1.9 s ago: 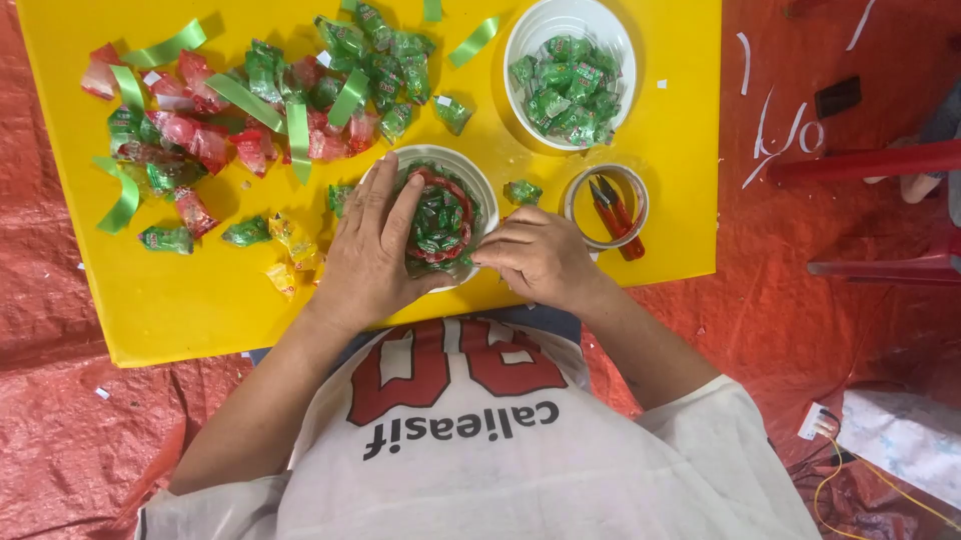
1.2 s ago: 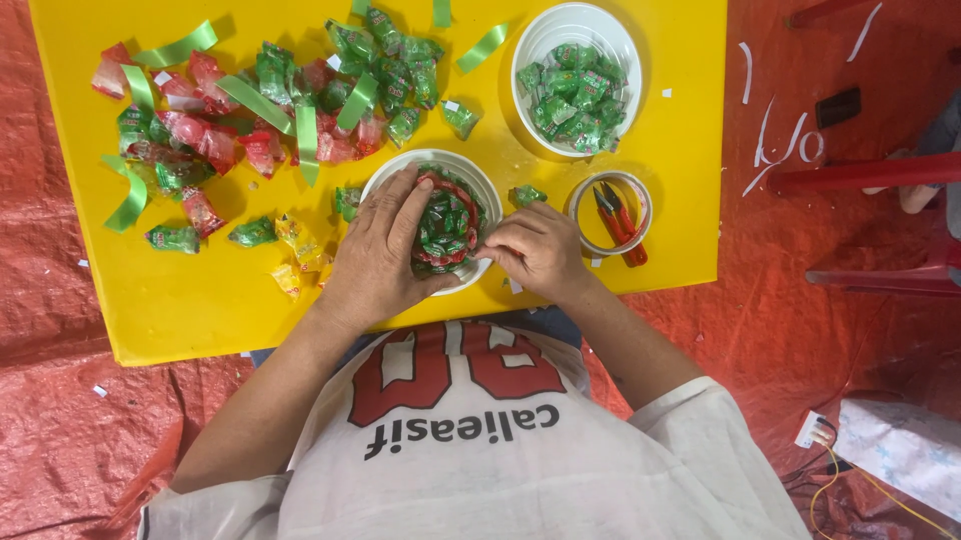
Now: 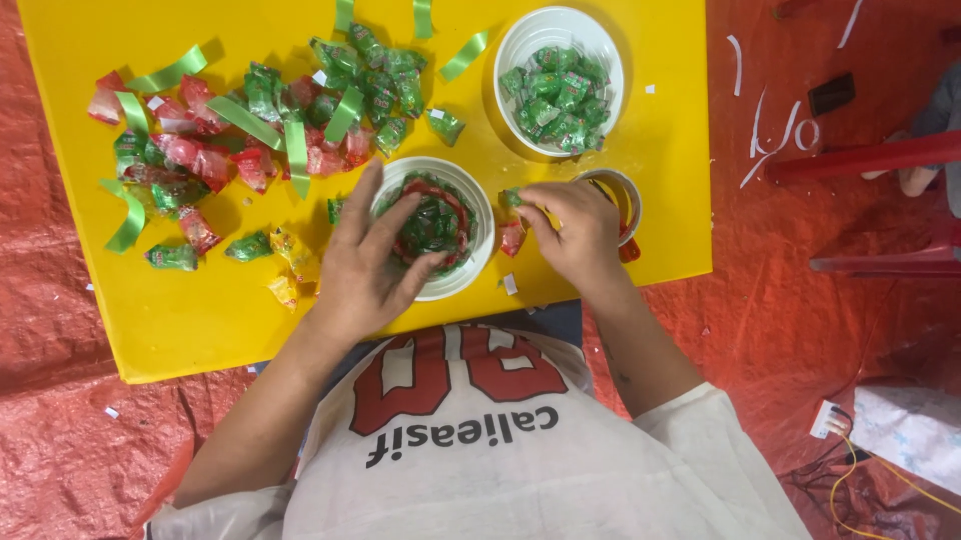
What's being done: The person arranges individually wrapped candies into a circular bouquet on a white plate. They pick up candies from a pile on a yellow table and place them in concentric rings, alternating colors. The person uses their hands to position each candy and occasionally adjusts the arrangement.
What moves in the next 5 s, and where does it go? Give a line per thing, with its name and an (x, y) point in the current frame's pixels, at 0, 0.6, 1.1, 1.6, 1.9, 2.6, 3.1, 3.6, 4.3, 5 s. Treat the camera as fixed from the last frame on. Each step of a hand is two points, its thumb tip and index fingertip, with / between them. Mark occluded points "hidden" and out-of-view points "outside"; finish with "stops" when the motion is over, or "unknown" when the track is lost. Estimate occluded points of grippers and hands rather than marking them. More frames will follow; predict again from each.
green wrapped candy: (512, 198) (535, 223) (539, 220) (514, 174) (512, 176) (507, 181) stops
green wrapped candy with white tape: (444, 125) (444, 125) (444, 125) (444, 125) (442, 122) (503, 194) (501, 265) (471, 297) (446, 317) (451, 318)
left hand: (439, 251)/(423, 199) (412, 262)/(396, 225) (403, 267)/(390, 234) (379, 286)/(369, 268) (377, 282)/(370, 266) (378, 282)/(370, 265) (403, 324)/(399, 302) (424, 327)/(423, 307) (437, 330)/(440, 315) (438, 329)/(444, 311)
right hand: (519, 204)/(516, 193) (547, 224)/(537, 185) (528, 230)/(537, 206) (507, 186)/(508, 162) (454, 134)/(447, 117) (499, 214)/(496, 197) (491, 291)/(485, 257) (472, 316)/(458, 277) (459, 324)/(445, 296) (453, 334)/(444, 299)

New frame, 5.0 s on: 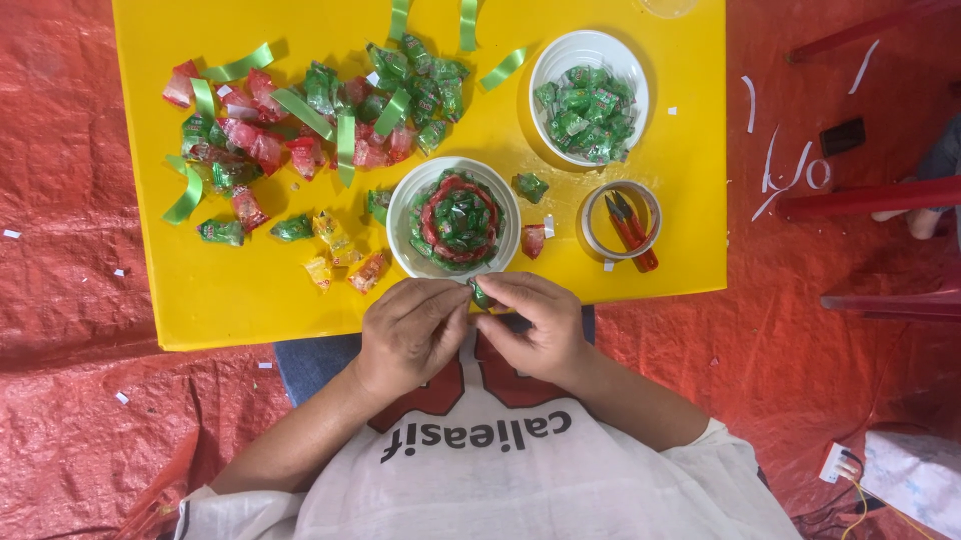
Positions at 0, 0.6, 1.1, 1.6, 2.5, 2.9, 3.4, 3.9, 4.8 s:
green wrapped candy with white tape: (480, 294) (488, 298) (537, 242) (508, 248) (491, 247) (491, 245) (491, 254) hidden hidden
left hand: (467, 307)/(474, 290) (472, 301)/(479, 297) (291, 258)/(298, 253) (331, 268)/(303, 235) (487, 270)/(463, 174) (488, 268)/(463, 178) (488, 270)/(461, 178) (447, 203)/(442, 146) (450, 189)/(464, 155)
right hand: (479, 315)/(474, 279) (487, 319)/(479, 276) (527, 258)/(532, 223) (506, 255)/(502, 233) (501, 252)/(497, 244) (501, 244)/(496, 244) (499, 245)/(496, 245) (492, 227)/(488, 171) (473, 203)/(464, 159)

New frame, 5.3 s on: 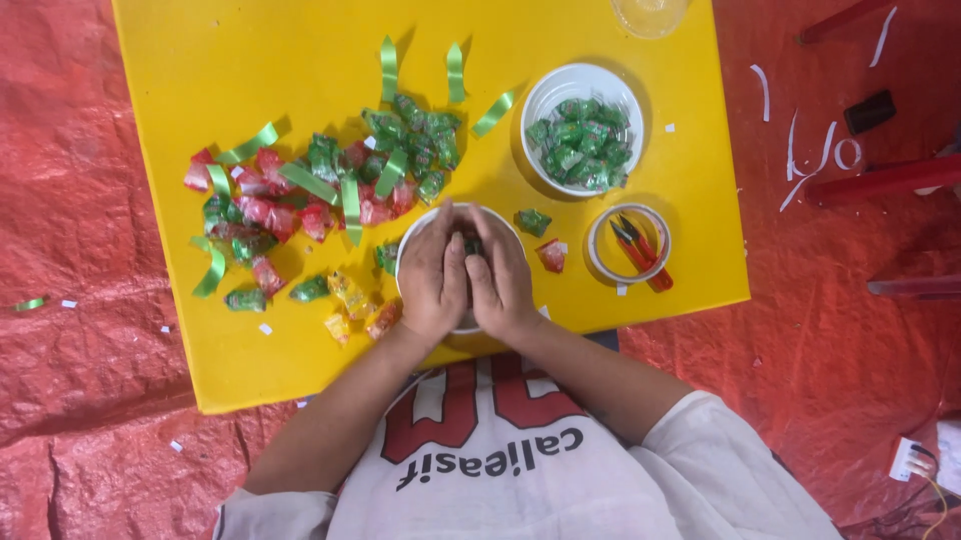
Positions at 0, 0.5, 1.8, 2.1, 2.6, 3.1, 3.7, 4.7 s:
left hand: (454, 242)/(453, 201) (399, 256)/(403, 181) (346, 268)/(384, 205) (378, 278)/(394, 242) (398, 341)/(403, 315) (472, 255)/(462, 215) (416, 329)/(406, 304) (281, 186)/(274, 159)
right hand: (476, 259)/(470, 201) (533, 230)/(499, 187) (537, 270)/(514, 187) (553, 285)/(534, 208) (576, 334)/(579, 270) (479, 276)/(479, 213) (567, 170)/(569, 151) (539, 287)/(537, 279)

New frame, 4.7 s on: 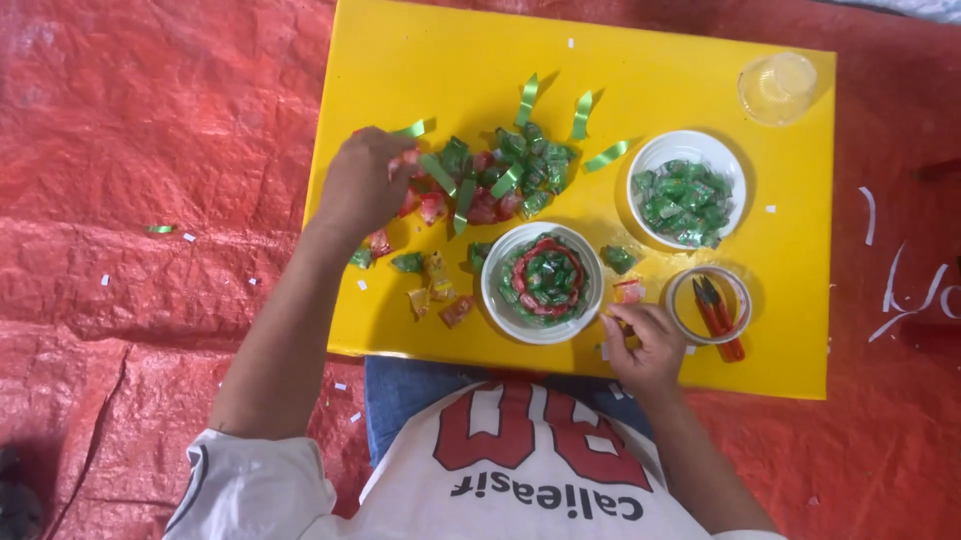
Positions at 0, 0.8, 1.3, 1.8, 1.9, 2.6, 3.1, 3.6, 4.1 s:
red wrapped candy: hidden hidden hidden hidden hidden (474, 210) (551, 276) (574, 267) (601, 250)
left hand: (414, 168)/(416, 147) (456, 198)/(462, 163) (487, 202)/(484, 190) (511, 202)/(513, 168) (504, 202)/(515, 163) (452, 217)/(461, 187) (550, 294)/(549, 260) (550, 273)/(550, 258) (500, 281)/(491, 254)
right hand: (607, 312)/(607, 304) (610, 311)/(609, 301) (611, 308)/(610, 298) (610, 309)/(609, 299) (611, 308)/(609, 298) (625, 301)/(628, 287) (561, 287)/(559, 267) (592, 271)/(596, 260) (615, 249)/(614, 222)

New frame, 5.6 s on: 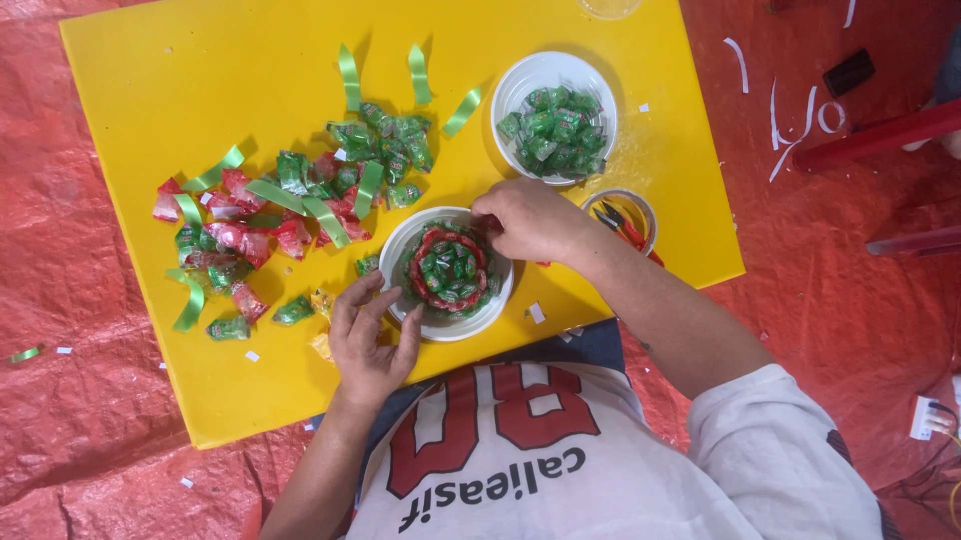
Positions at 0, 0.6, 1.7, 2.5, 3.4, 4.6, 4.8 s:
red wrapped candy: hidden (544, 251) (480, 304) (513, 252) (501, 251) stops
left hand: (413, 306)/(399, 289) (409, 303)/(393, 288) (485, 318)/(478, 295) (426, 319)/(413, 297) (443, 330)/(399, 298) (434, 329)/(403, 302) (360, 304)/(358, 294)
right hand: (490, 232)/(468, 218) (537, 232)/(518, 214) (494, 319)/(485, 295) (518, 244)/(525, 245) (504, 251)/(509, 256) (529, 248)/(543, 230) (534, 257)/(546, 240)

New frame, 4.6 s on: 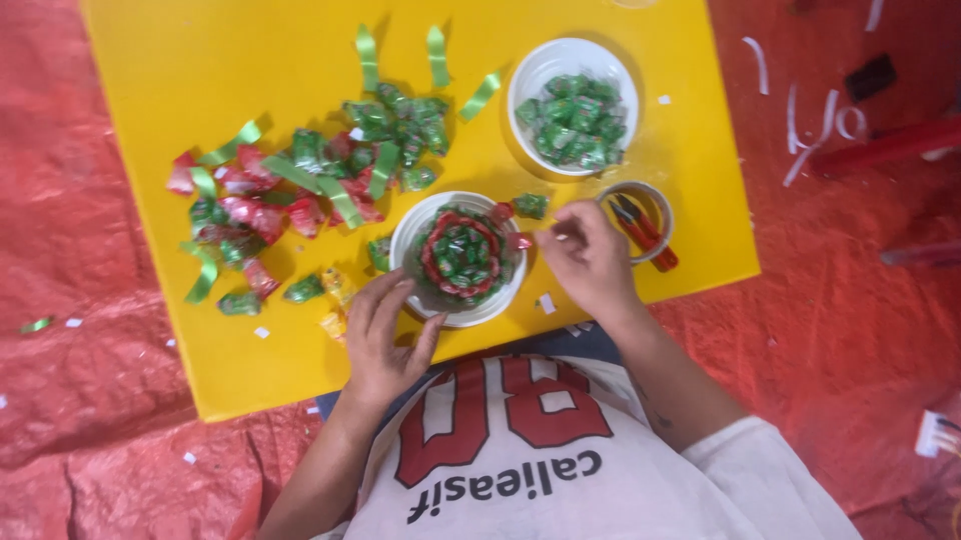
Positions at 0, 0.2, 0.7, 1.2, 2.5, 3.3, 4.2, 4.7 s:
red wrapped candy: hidden hidden (311, 216) (334, 262) (527, 261) (514, 265) stops
left hand: (443, 314)/(414, 283) (370, 284)/(369, 274) (320, 219)/(309, 208) (366, 274)/(338, 259) (468, 311)/(431, 266) (494, 307)/(442, 213) (493, 307)/(435, 212) (492, 311)/(432, 211)
right hand: (542, 236)/(558, 219) (547, 246)/(560, 229) (551, 251)/(556, 239) (531, 274)/(534, 269) (542, 277)/(536, 267) (524, 280)/(516, 265) (516, 281)/(508, 265) (519, 280)/(506, 263)

